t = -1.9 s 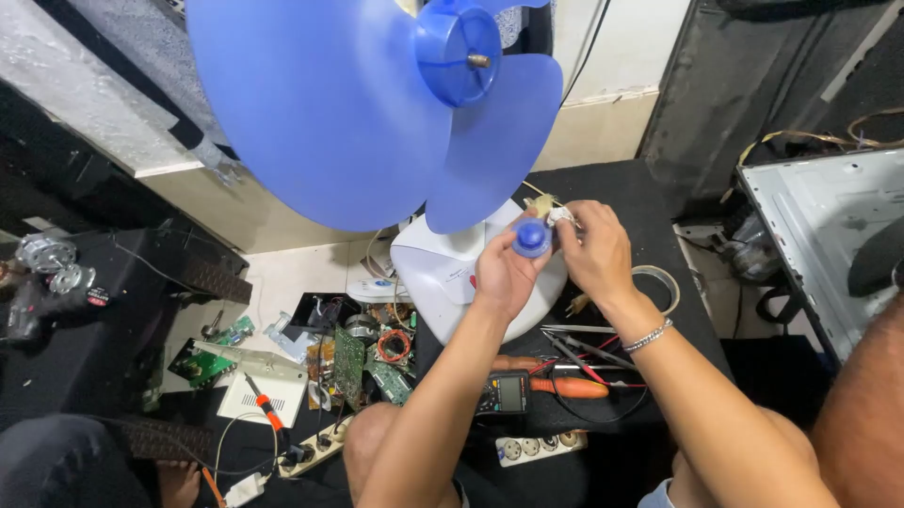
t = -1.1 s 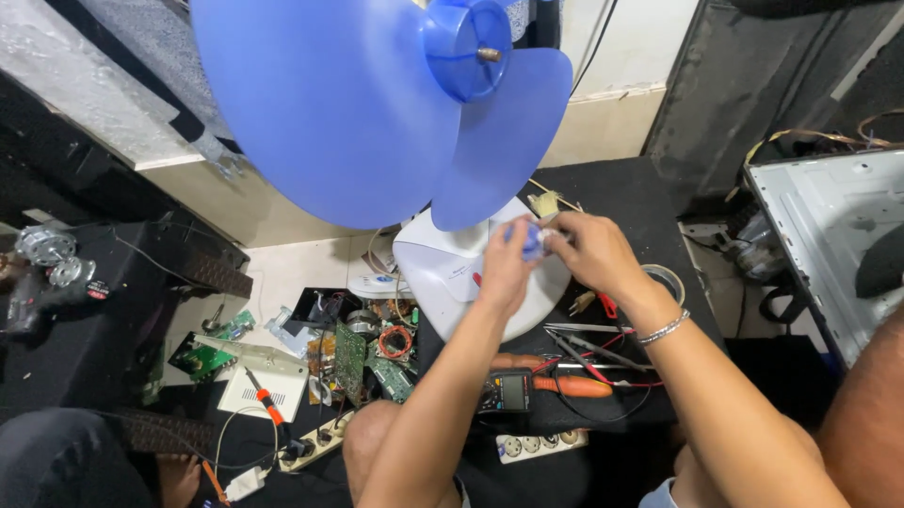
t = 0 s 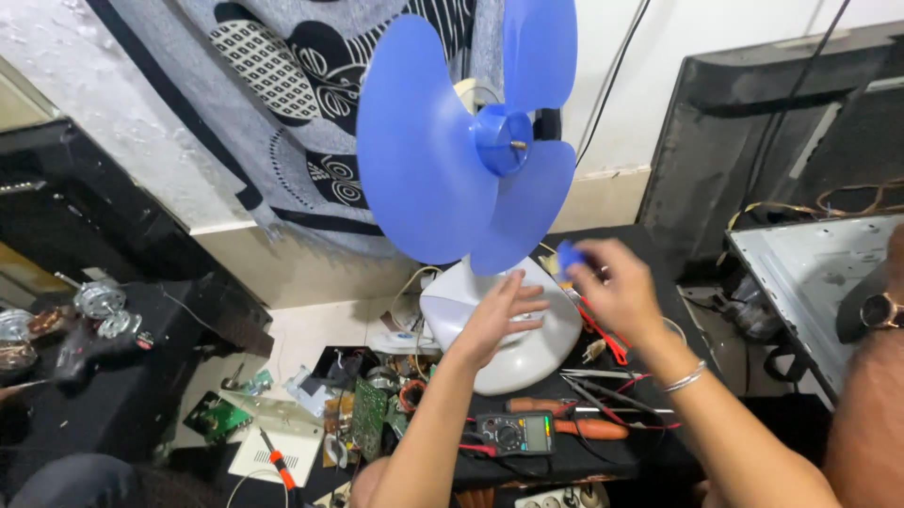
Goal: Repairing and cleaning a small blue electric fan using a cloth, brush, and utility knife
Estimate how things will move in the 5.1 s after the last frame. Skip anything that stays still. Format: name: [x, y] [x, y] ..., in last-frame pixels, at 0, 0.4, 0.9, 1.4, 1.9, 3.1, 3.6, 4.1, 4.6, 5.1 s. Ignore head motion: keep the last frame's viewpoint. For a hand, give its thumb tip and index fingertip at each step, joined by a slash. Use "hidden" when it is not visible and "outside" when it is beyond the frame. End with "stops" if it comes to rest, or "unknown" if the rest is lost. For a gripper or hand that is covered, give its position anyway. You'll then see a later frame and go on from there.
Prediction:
blue fan blade cap: [569, 258] [533, 133] [525, 134] [528, 134] [525, 135] [521, 134] [526, 136] [521, 132] [502, 132] [506, 141]
left hand: [518, 272]/[528, 277] [484, 254]/[480, 248] [476, 249]/[479, 241] [479, 257]/[481, 242] [477, 256]/[479, 239] [478, 254]/[478, 240] [480, 256]/[482, 247] [502, 183]/[460, 170] [486, 172]/[460, 174] [483, 177]/[469, 189]
right hand: [571, 268]/[576, 249] [528, 143]/[544, 119] [534, 155]/[523, 129] [524, 135]/[556, 149] [526, 154]/[527, 138] [517, 163]/[524, 123] [526, 150]/[542, 102] [511, 139]/[521, 109] [514, 163]/[505, 125] [502, 142]/[524, 136]

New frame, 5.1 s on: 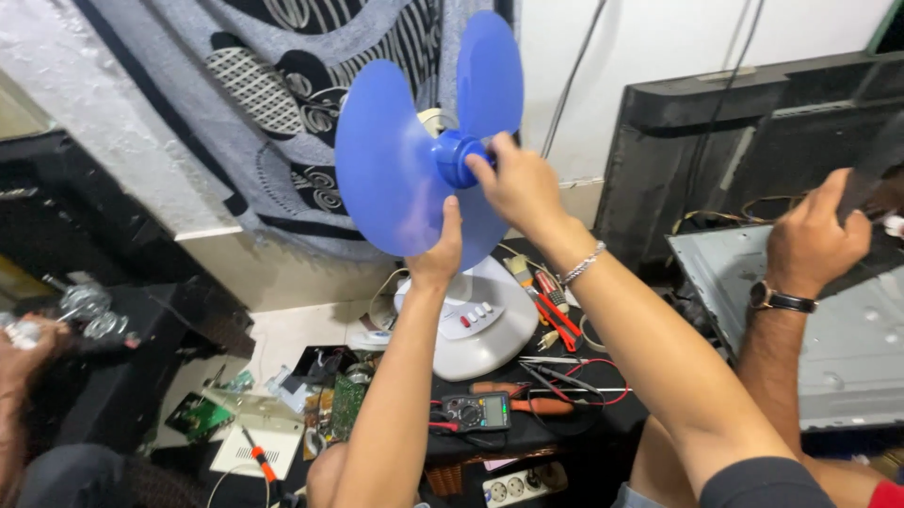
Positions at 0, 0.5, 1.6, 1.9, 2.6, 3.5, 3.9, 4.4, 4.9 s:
left hand: [454, 191]/[442, 201] [453, 188]/[449, 206] [451, 190]/[428, 185] [455, 190]/[434, 186] [456, 194]/[432, 189] [460, 195]/[431, 194] [453, 192]/[422, 192] [452, 193]/[426, 194] [459, 185]/[429, 187]
right hand: [471, 161]/[490, 155] [475, 178]/[474, 158] [475, 177]/[473, 162] [473, 152]/[486, 153] [470, 155]/[487, 155] [469, 159]/[485, 149] [471, 156]/[488, 148] [471, 171]/[477, 152] [466, 175]/[471, 169]

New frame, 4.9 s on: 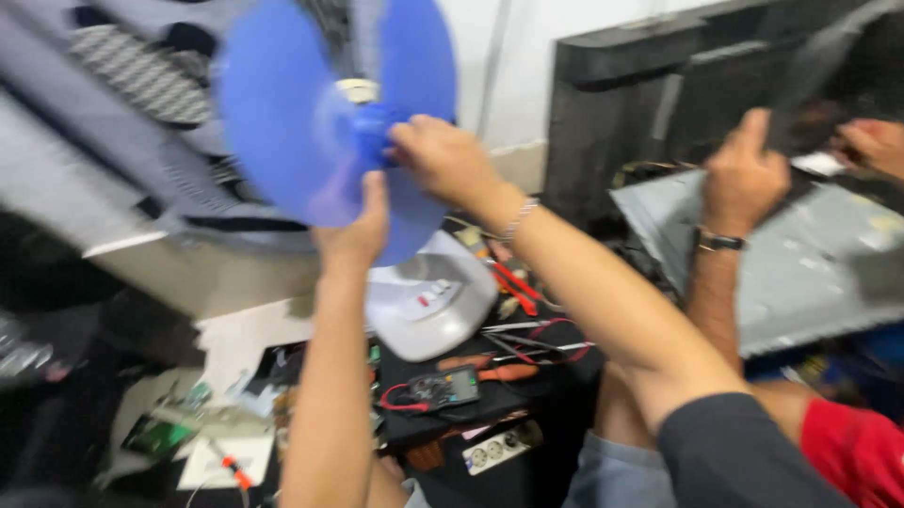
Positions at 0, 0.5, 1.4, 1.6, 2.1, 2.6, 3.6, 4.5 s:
blue-bladed table fan: [374, 198] [387, 192] [392, 208] [396, 206] [396, 204] [394, 202] [383, 201] [365, 211]
blue fan blade cap: [390, 137] [400, 130] [408, 137] [409, 137] [410, 129] [402, 126] stops
small white cloth: [512, 262] [512, 262] [512, 262] [512, 262] [512, 262] [512, 262] [515, 244] [511, 234]
left hand: [388, 161]/[358, 166] [380, 168]/[350, 155] [383, 172]/[352, 158] [387, 173]/[356, 163] [389, 166]/[382, 159] [384, 194]/[379, 194] [392, 259]/[391, 241] [375, 259]/[378, 269]
right hand: [392, 149]/[397, 142] [396, 139]/[410, 129] [401, 143]/[413, 133] [409, 145]/[423, 140] [408, 117]/[423, 125] [449, 159]/[452, 135] [527, 256]/[523, 247] [519, 242]/[521, 240]

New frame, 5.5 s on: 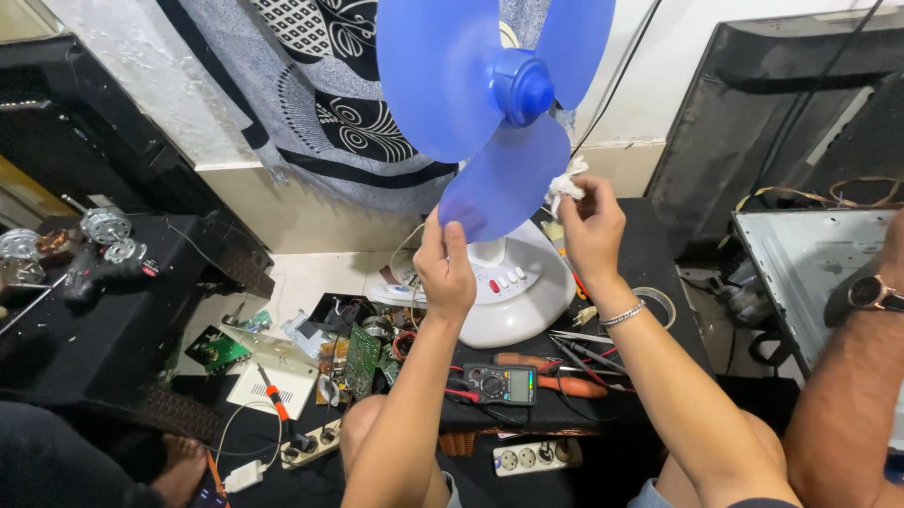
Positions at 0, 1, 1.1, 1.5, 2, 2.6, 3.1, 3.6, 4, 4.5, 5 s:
small white cloth: [566, 185] [498, 164] [470, 208] [529, 166] [573, 120] [583, 166] [514, 242] [604, 199] [503, 154] [534, 154] [503, 191]
left hand: [449, 220]/[456, 200] [458, 230]/[474, 245] [450, 228]/[466, 243] [456, 226]/[477, 248] [453, 223]/[473, 246] [449, 222]/[471, 231] [464, 228]/[478, 241] [449, 227]/[455, 214] [489, 241]/[485, 228] [483, 223]/[487, 232] [469, 212]/[494, 218]
right hand: [568, 200]/[575, 186] [497, 163]/[496, 166] [467, 231]/[465, 230] [533, 176]/[530, 178] [574, 126]/[577, 128] [574, 165]/[579, 162] [493, 237]/[484, 221] [597, 198]/[590, 201] [494, 169]/[497, 167] [534, 170]/[541, 160] [499, 207]/[499, 198]

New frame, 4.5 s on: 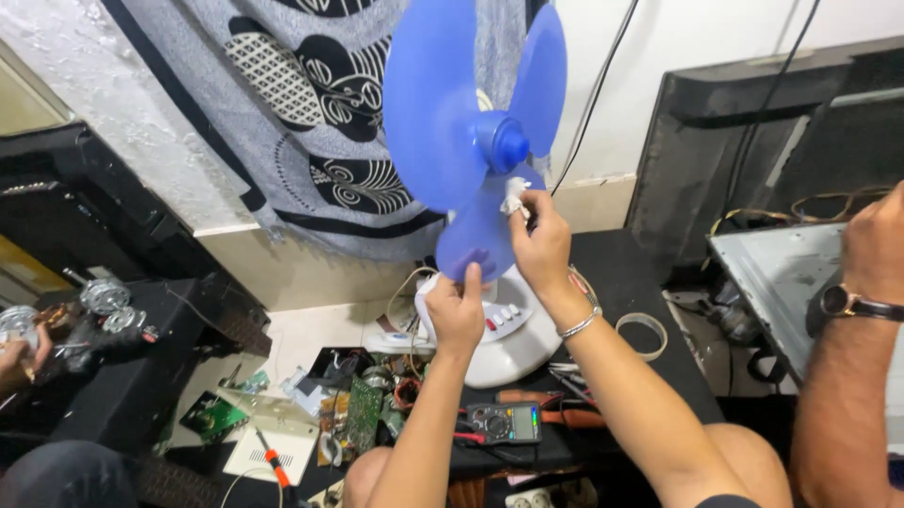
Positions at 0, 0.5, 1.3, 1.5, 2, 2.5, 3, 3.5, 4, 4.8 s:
blue-bladed table fan: [483, 214] [482, 215] [476, 217] [481, 215] [466, 221] [466, 220] [445, 207] [497, 242] [511, 265] [508, 285]
small white cloth: [514, 196] [489, 232] [594, 263] [583, 311] [618, 278] hidden hidden hidden hidden hidden
orange-handled paintbrush: [554, 273] [554, 273] [554, 273] [554, 273] [554, 273] [574, 272] [557, 295] [529, 335] [523, 342] [520, 342]
red utility knife: [597, 318] [597, 318] [597, 318] [597, 318] [597, 318] [622, 335] [630, 352] [565, 328] [588, 335] [625, 347]
screwdriver with flag-pattern handle: [579, 284] [579, 284] [579, 284] [579, 284] [579, 284] [568, 300] [559, 314] [550, 327] [565, 331] [588, 338]
left hand: [473, 262]/[479, 269] [461, 253]/[484, 257] [493, 270]/[449, 253] [497, 260]/[459, 244] [483, 245]/[458, 233] [456, 220]/[440, 215] [437, 209]/[428, 211] [478, 259]/[482, 247] [492, 280]/[500, 287] [502, 304]/[500, 278]
right hand: [516, 210]/[521, 201] [488, 246]/[486, 238] [599, 271]/[603, 268] [584, 320]/[582, 312] [613, 288]/[623, 285] [579, 319]/[593, 294] [581, 334]/[579, 305] [541, 346]/[552, 329] [537, 364]/[547, 346] [547, 357]/[539, 345]

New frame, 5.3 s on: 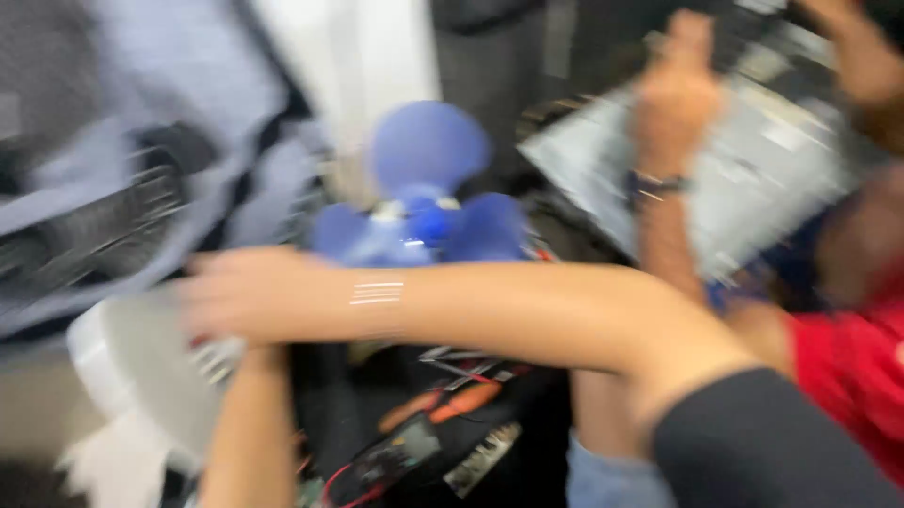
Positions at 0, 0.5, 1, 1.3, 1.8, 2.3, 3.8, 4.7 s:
blue-bladed table fan: [339, 261] [366, 250] [343, 279] [345, 274] [349, 281] [342, 274] stops
small white cloth: hidden hidden [462, 205] [452, 204] [421, 183] [416, 179] [438, 182] [432, 192]
red utility knife: [467, 330] [462, 341] [456, 352] stops
left hand: [407, 274]/[405, 247] [364, 281]/[345, 259] [332, 321]/[307, 284] [314, 306]/[309, 272] [318, 316]/[319, 286] [311, 309]/[301, 280] [351, 309]/[324, 282] [348, 308]/[321, 280]
right hand: [193, 343]/[183, 325] [127, 214]/[85, 215] [474, 221]/[459, 202] [464, 222]/[454, 204] [434, 196]/[424, 181] [434, 194]/[420, 177] [457, 197]/[453, 184] [451, 202]/[445, 188]

